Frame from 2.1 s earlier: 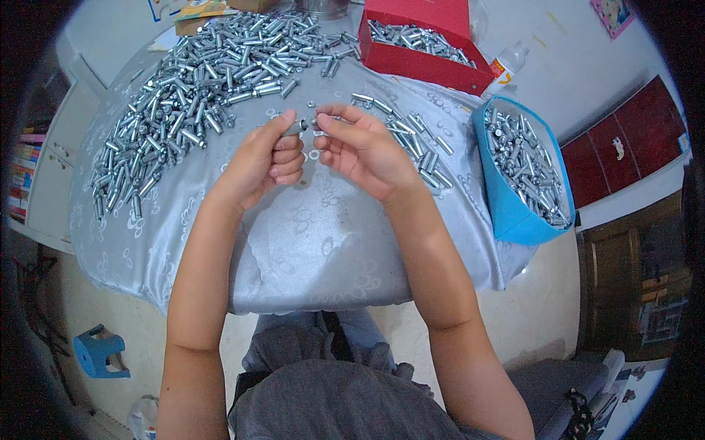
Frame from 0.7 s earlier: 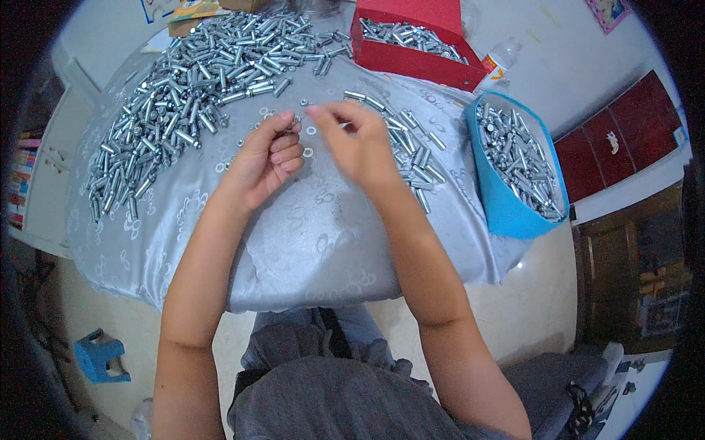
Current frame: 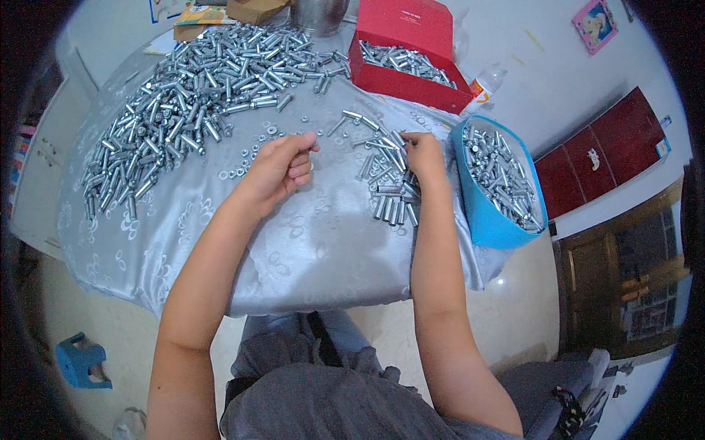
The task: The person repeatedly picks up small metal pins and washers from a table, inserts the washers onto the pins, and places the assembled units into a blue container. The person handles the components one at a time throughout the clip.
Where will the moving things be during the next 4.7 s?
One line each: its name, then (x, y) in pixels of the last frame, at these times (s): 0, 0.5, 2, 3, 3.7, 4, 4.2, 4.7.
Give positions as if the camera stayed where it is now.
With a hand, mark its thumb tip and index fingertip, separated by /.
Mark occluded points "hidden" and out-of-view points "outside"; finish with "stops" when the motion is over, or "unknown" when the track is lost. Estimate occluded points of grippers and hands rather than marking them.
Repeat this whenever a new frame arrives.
silver sleeve anchor bolt: (310, 147) (312, 150) (310, 151) (298, 148) (303, 149) (304, 152) (307, 155) (311, 162)
small hex nut: hidden hidden hidden hidden (331, 144) (313, 153) (316, 154) (320, 162)
right hand: (409, 145)/(403, 136) (400, 137)/(402, 135) (324, 156)/(322, 146) (381, 165)/(381, 160) (337, 149)/(333, 144) (323, 153)/(319, 144) (324, 152)/(320, 143) (326, 160)/(317, 153)

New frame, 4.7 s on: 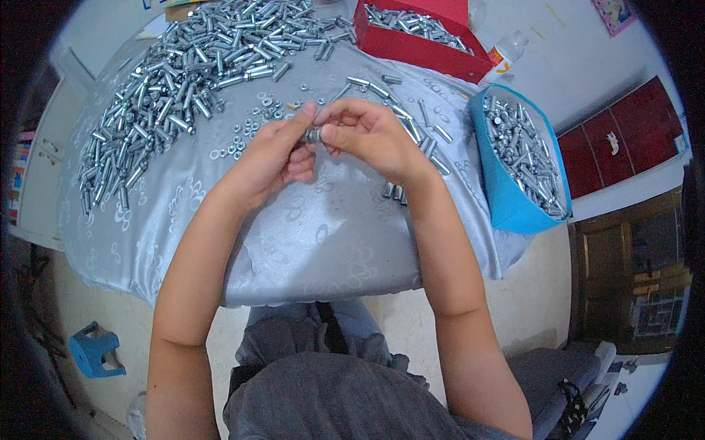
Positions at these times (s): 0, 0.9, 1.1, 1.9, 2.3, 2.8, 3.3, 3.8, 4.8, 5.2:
silver sleeve anchor bolt: (307, 135) (304, 127) (305, 128) (313, 133) (311, 132) (322, 143) (315, 138) (315, 139) (324, 262) hidden
small hex nut: (317, 135) (313, 127) (315, 128) (324, 133) (325, 131) (334, 143) (327, 138) (329, 182) (335, 268) hidden
left hand: (312, 103)/(314, 138) (303, 97)/(297, 140) (305, 97)/(296, 138) (308, 103)/(301, 147) (300, 104)/(296, 149) (315, 113)/(306, 156) (307, 103)/(298, 151) (321, 128)/(305, 147) (322, 260)/(306, 264) (208, 68)/(253, 79)
right hand: (323, 132)/(315, 125) (327, 144)/(328, 123) (323, 141)/(325, 120) (324, 152)/(336, 137) (328, 140)/(342, 130) (326, 152)/(337, 138) (321, 143)/(333, 138) (327, 124)/(328, 156) (384, 83)/(379, 103) (390, 80)/(381, 100)

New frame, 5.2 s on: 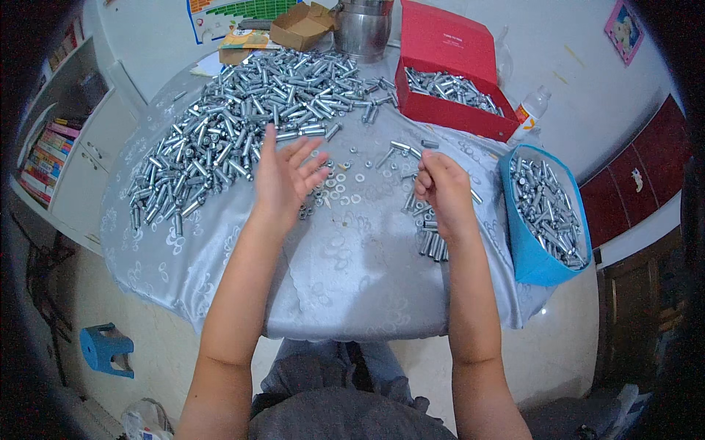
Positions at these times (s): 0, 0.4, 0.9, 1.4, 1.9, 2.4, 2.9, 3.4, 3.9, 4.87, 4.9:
thin threaded bolt: hidden hidden hidden (410, 172) (436, 157) (430, 160) (366, 168) (354, 168) (354, 171) (303, 166) (303, 166)
silver metal sleeve: (400, 145) (400, 145) (400, 145) (400, 145) (400, 145) (352, 142) (323, 157) (326, 160) (339, 161) hidden hidden
left hand: (271, 125)/(308, 138) (265, 134)/(275, 137) (296, 144)/(286, 138) (339, 172)/(332, 154) (390, 149)/(398, 129) (358, 154)/(347, 132) (312, 156)/(320, 151) (326, 162)/(334, 156) (342, 167)/(345, 155) (295, 156)/(304, 182) (289, 153)/(299, 180)
right hand: (428, 150)/(420, 168) (445, 146)/(437, 160) (416, 211)/(406, 195) (415, 170)/(416, 169) (435, 153)/(435, 151) (425, 158)/(424, 155) (374, 171)/(367, 164) (379, 174)/(372, 166) (365, 178)/(364, 167) (348, 191)/(352, 195) (347, 194)/(352, 193)

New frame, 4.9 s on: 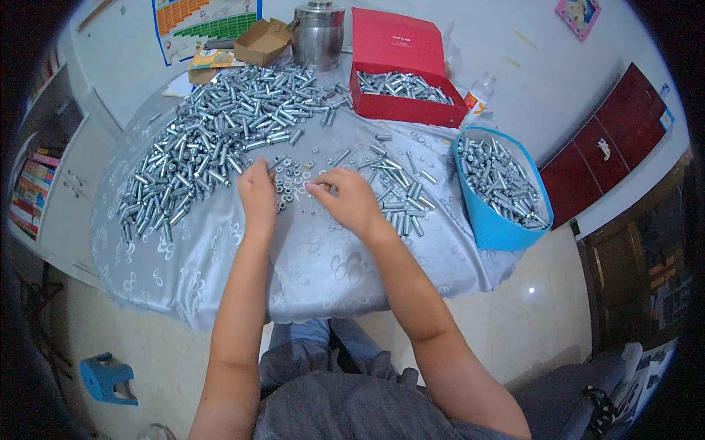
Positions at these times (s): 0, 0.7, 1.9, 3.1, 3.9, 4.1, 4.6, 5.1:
thin threaded bolt: (274, 167) (285, 162) (303, 173) (289, 161) (308, 168) stops
silver metal sleeve: hidden (277, 167) (298, 176) (283, 167) (300, 173) stops
small hex nut: hidden hidden hidden (304, 199) (334, 160) (323, 164) (322, 171) (316, 168)
left hand: (261, 157)/(272, 180) (270, 157)/(279, 180) (292, 159)/(298, 185) (276, 148)/(277, 178) (291, 154)/(298, 183) (298, 157)/(307, 183) (298, 158)/(308, 182) (292, 156)/(302, 185)
right hand: (313, 187)/(318, 187) (316, 195)/(319, 189) (315, 174)/(313, 170) (310, 206)/(310, 197) (336, 159)/(329, 160) (330, 160)/(323, 163) (327, 165)/(322, 160) (325, 171)/(320, 164)

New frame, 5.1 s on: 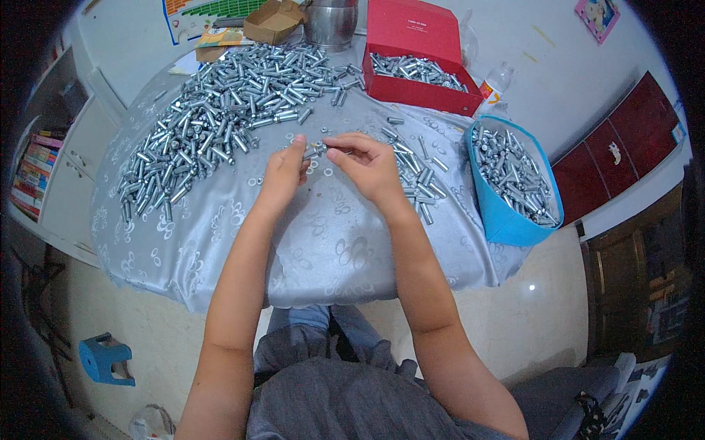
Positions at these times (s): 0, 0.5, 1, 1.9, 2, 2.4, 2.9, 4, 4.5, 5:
thin threaded bolt: (319, 150) (322, 152) (324, 158) (323, 161) (323, 160) (322, 154) (322, 119) hidden hidden hidden
silver metal sleeve: (310, 153) (311, 155) (312, 159) (313, 161) (313, 160) (314, 148) (316, 131) hidden hidden hidden
thin threaded bolt: (351, 137) (351, 137) (351, 137) (351, 137) (351, 137) (351, 137) (351, 137) (351, 137) (333, 129) (315, 122)
silver metal sleeve: hidden hidden hidden hidden hidden hidden hidden hidden (385, 126) (348, 145)
left hand: (299, 135)/(308, 165) (300, 138)/(305, 171) (302, 140)/(305, 172) (306, 142)/(307, 175) (306, 142)/(307, 175) (313, 148)/(313, 162) (297, 131)/(330, 150) (295, 141)/(294, 137) (346, 142)/(346, 136) (314, 132)/(315, 121)
right hand: (333, 151)/(328, 143) (323, 163)/(329, 148) (326, 169)/(329, 151) (327, 168)/(331, 159) (326, 166)/(331, 165) (331, 149)/(332, 167) (418, 117)/(404, 127) (387, 150)/(385, 144) (380, 132)/(392, 133) (344, 151)/(350, 141)

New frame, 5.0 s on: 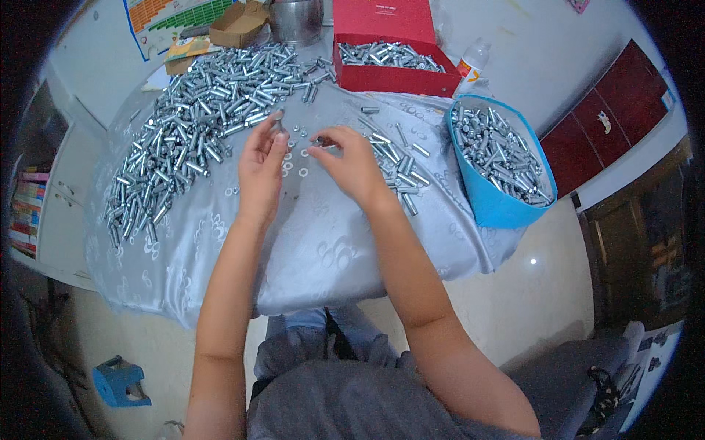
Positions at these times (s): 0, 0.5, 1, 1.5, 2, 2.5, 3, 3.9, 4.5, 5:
thin threaded bolt: (280, 124) (286, 136) (292, 147) (301, 152) (293, 150) (293, 143) (265, 138) (258, 148) (286, 156) hidden
silver metal sleeve: (319, 142) (307, 151) (305, 154) (325, 134) (304, 143) (293, 147) (267, 144) (277, 153) (284, 159) hidden
left hand: (281, 134)/(282, 122) (292, 145)/(282, 130) (294, 144)/(288, 129) (297, 147)/(303, 149) (284, 142)/(294, 145) (287, 137)/(296, 151) (266, 131)/(280, 138) (258, 133)/(270, 141) (285, 147)/(283, 155) (291, 142)/(292, 157)
right hand: (315, 149)/(321, 138) (303, 160)/(310, 152) (300, 169)/(307, 155) (314, 143)/(319, 130) (319, 133)/(315, 132) (316, 138)/(316, 136) (335, 152)/(334, 141) (311, 146)/(313, 137) (301, 153)/(303, 149) (299, 154)/(301, 148)

